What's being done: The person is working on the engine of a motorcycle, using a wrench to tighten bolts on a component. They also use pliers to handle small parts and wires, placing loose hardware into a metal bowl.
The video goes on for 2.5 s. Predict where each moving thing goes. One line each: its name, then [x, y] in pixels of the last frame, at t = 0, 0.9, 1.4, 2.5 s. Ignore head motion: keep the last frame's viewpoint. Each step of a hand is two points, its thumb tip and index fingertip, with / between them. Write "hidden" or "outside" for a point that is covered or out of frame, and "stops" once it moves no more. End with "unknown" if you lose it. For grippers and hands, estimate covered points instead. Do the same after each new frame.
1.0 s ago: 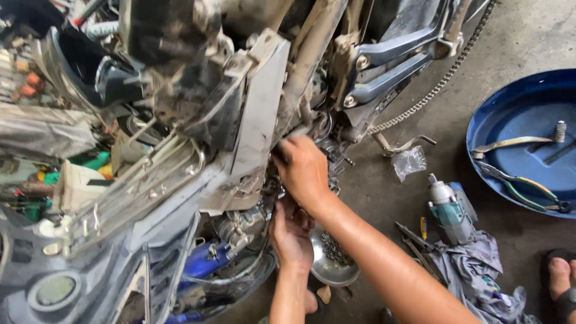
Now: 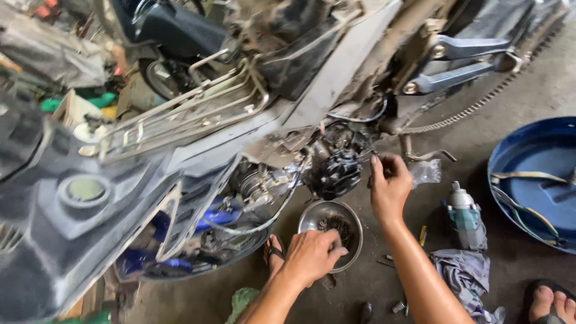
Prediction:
thin gray rubber hose: [358, 120] [357, 118] [358, 116] [359, 143]
left hand: [341, 251]/[332, 249] [319, 276]/[320, 251] [322, 280]/[324, 253] [352, 256]/[354, 234]
right hand: [375, 161]/[376, 162] [381, 107]/[382, 110] [392, 99]/[389, 96] [404, 169]/[404, 154]

